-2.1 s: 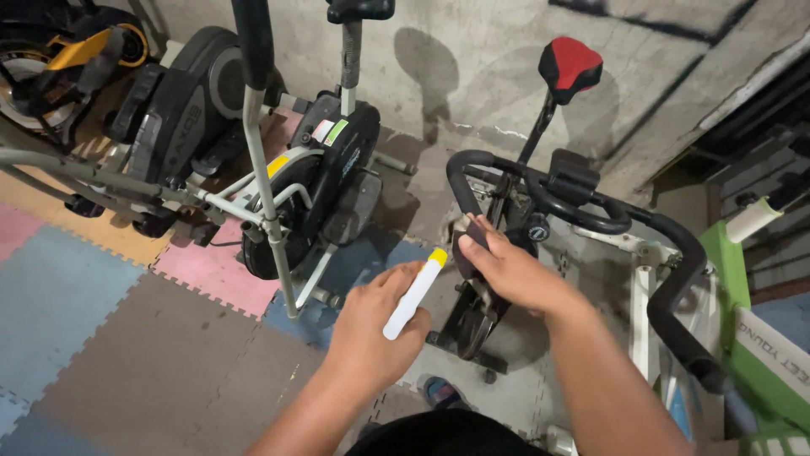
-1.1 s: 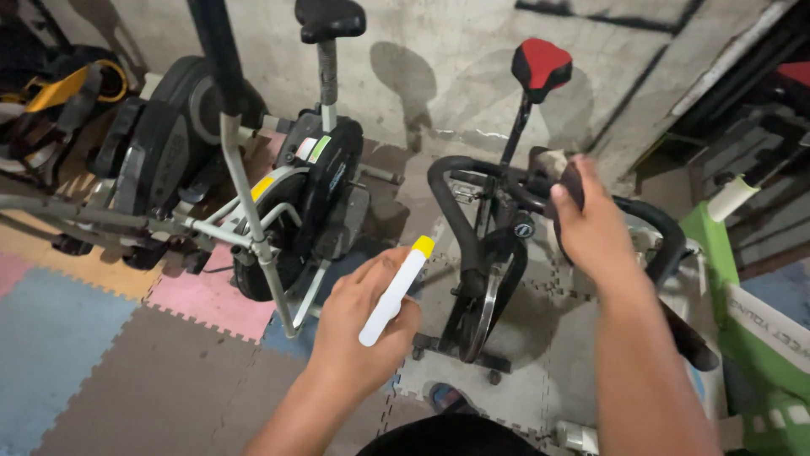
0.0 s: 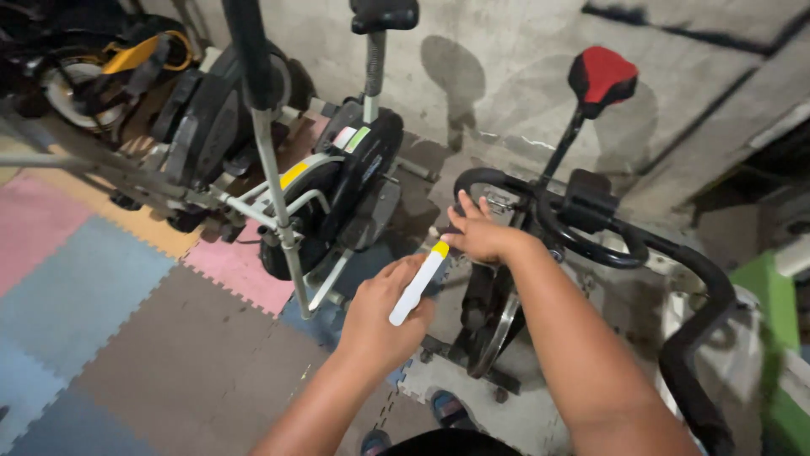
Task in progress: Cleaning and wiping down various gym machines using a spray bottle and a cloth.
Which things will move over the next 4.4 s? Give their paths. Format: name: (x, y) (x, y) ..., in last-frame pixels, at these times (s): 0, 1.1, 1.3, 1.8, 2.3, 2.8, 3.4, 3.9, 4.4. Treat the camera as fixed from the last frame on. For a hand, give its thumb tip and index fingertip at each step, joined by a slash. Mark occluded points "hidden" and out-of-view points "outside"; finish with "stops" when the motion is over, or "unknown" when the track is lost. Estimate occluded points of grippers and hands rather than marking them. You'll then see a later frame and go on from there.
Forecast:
green spray bottle with white and yellow trigger: (411, 298) (399, 312) (380, 326) (308, 355) (360, 376) (515, 356) (618, 396) (457, 367) (430, 412)
dark and beige cloth: (452, 232) (441, 234) (405, 254) (321, 288) (334, 302) (434, 279) (397, 259) (389, 226) (404, 244)
left hand: (420, 300)/(428, 266) (411, 309)/(431, 268) (396, 325)/(416, 283) (330, 319)/(325, 295) (389, 402)/(358, 298) (400, 282)/(404, 233) (383, 224)/(394, 232) (376, 197)/(390, 205) (398, 219)/(412, 229)
right hand: (445, 240)/(453, 213) (436, 246)/(431, 233) (428, 249)/(413, 242) (306, 433)/(315, 349) (330, 408)/(353, 353) (522, 354)/(517, 322) (623, 401)/(629, 374) (458, 352)/(517, 332) (426, 399)/(468, 381)

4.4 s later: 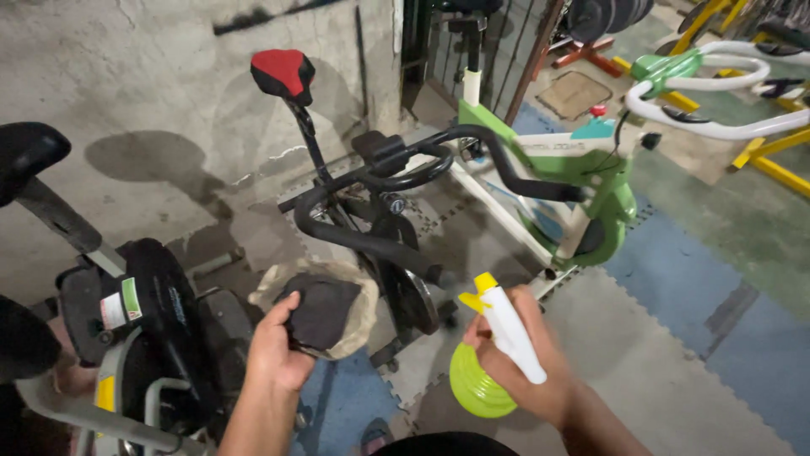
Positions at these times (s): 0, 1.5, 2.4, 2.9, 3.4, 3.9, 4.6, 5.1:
green spray bottle with white and yellow trigger: (495, 352) (416, 348) (369, 308) (363, 278) (371, 289) stops
dark and beige cloth: (319, 309) (290, 278) (292, 248) (313, 210) (308, 198) (327, 222) (332, 216) (320, 202)
left hand: (293, 300)/(310, 293) (273, 269)/(288, 267) (273, 241)/(289, 243) (340, 208)/(322, 199) (324, 196)/(313, 184) (333, 220)/(336, 221) (323, 208)/(324, 221) (319, 201)/(312, 200)
right hand: (483, 351)/(486, 309) (406, 347)/(382, 300) (350, 299)/(337, 272) (351, 276)/(337, 247) (357, 280)/(346, 255) stops

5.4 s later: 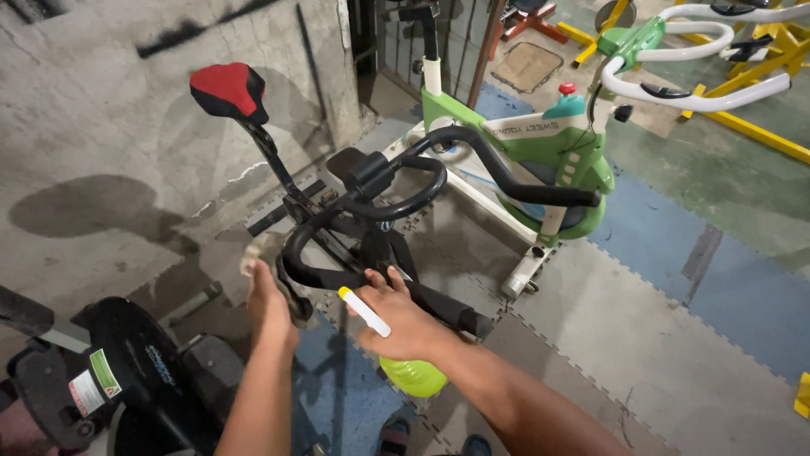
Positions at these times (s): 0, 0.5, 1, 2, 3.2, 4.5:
dark and beige cloth: (278, 279) (324, 256) (328, 268) (297, 261) (309, 274) (314, 234)
left hand: (254, 258)/(260, 268) (313, 255)/(276, 252) (321, 249)/(288, 236) (289, 247)/(302, 248) (303, 250)/(300, 267) (322, 245)/(284, 218)
right hand: (367, 337)/(353, 308) (363, 340)/(355, 308) (367, 333)/(360, 313) (371, 336)/(358, 308) (372, 336)/(369, 320) (380, 333)/(371, 309)

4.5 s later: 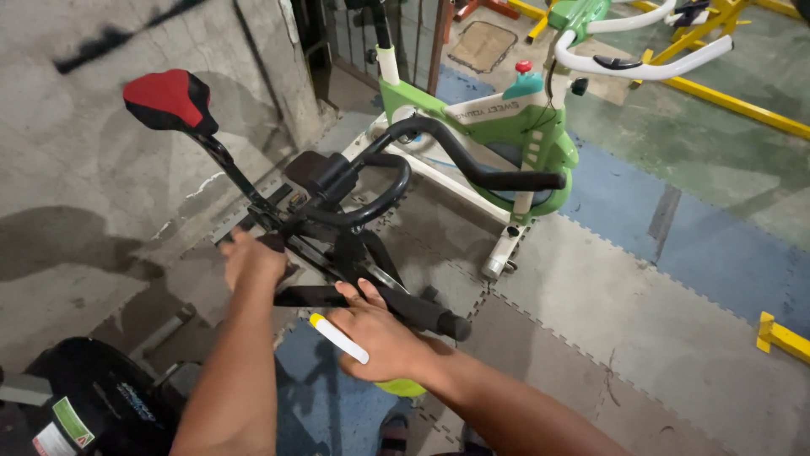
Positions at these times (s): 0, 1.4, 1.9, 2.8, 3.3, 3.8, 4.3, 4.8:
green spray bottle with white and yellow trigger: (366, 356) (372, 364) (368, 369) (426, 428) (405, 420) (402, 402) (389, 425) (396, 415)
dark and beige cloth: (272, 251) (296, 292) (294, 289) (324, 301) (277, 290) (264, 275) (259, 299) (246, 330)
left hand: (282, 262)/(237, 237) (278, 267)/(266, 293) (268, 266)/(287, 273) (319, 286)/(319, 291) (269, 277)/(248, 297) (249, 258)/(242, 259) (248, 299)/(240, 275) (233, 321)/(226, 302)
right hand: (350, 354)/(338, 329) (355, 366)/(342, 334) (351, 374)/(322, 339) (414, 437)/(384, 387) (397, 423)/(363, 386) (392, 404)/(365, 361) (371, 423)/(340, 394) (373, 408)/(349, 369)

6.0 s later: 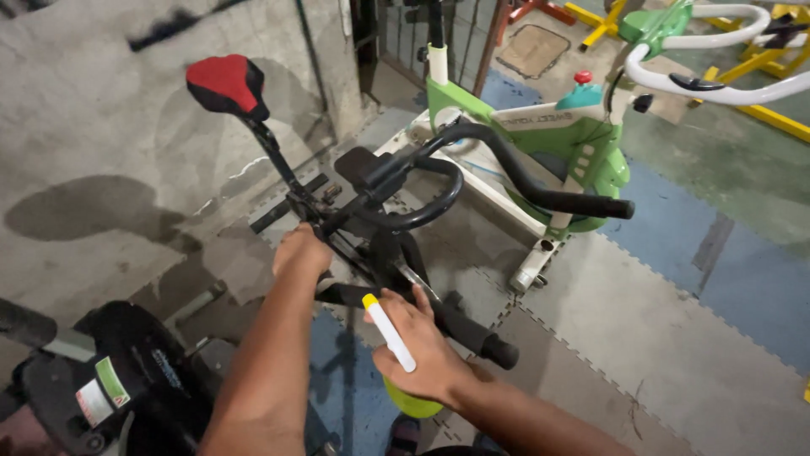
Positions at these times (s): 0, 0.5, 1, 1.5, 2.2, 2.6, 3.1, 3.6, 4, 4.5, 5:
green spray bottle with white and yellow trigger: (402, 357) (432, 377) (497, 417) (557, 450) outside (637, 441) outside outside outside outside outside
dark and beige cloth: (316, 260) (325, 230) (327, 258) (441, 316) (508, 333) (460, 324) (372, 435) outside outside outside outside
left hand: (315, 252)/(307, 240) (323, 250)/(314, 204) (340, 257)/(311, 257) (437, 307)/(414, 277) (500, 326)/(498, 301) (448, 329)/(432, 287) outside/(320, 440) outside outside unknown
right hand: (388, 353)/(370, 320) (421, 379)/(393, 347) (485, 423)/(452, 388) (543, 446)/(510, 416) outside/(584, 414) (624, 437)/(594, 402) outside/(526, 436) outside outside outside outside

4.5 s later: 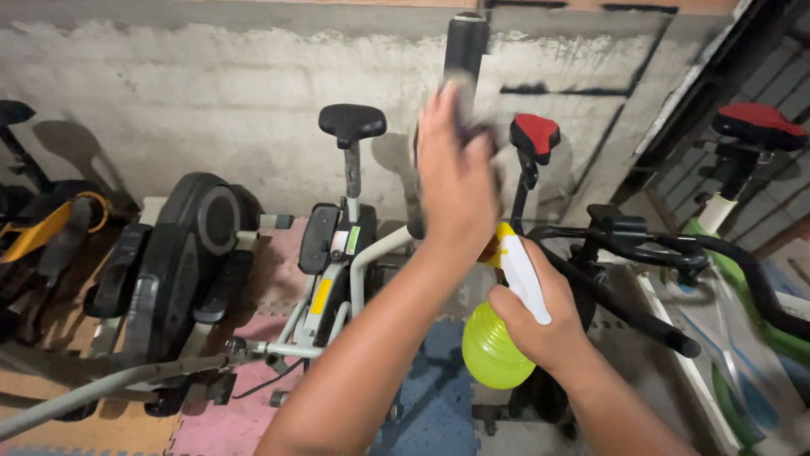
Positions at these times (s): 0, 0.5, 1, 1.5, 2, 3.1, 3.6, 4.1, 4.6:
green spray bottle with white and yellow trigger: (506, 313) (513, 320) (485, 328) (462, 336) (450, 339) (442, 356) (436, 356) (424, 356) (406, 352)
dark and beige cloth: (471, 133) (467, 148) (449, 221) (406, 247) (357, 295) (412, 244) (374, 281) (370, 312) (409, 237)
left hand: (479, 145)/(456, 88) (490, 165)/(442, 129) (463, 233)/(437, 199) (415, 262)/(400, 235) (354, 306)/(357, 304) (419, 253)/(408, 223) (384, 283)/(363, 268) (379, 314)/(366, 303) (416, 255)/(413, 217)
right hand: (501, 296)/(499, 243) (508, 313)/(500, 259) (483, 325)/(470, 278) (459, 333)/(445, 285) (449, 331)/(436, 289) (431, 349)/(424, 316) (426, 352)/(420, 315) (415, 354)/(403, 322) (400, 351)/(391, 311)

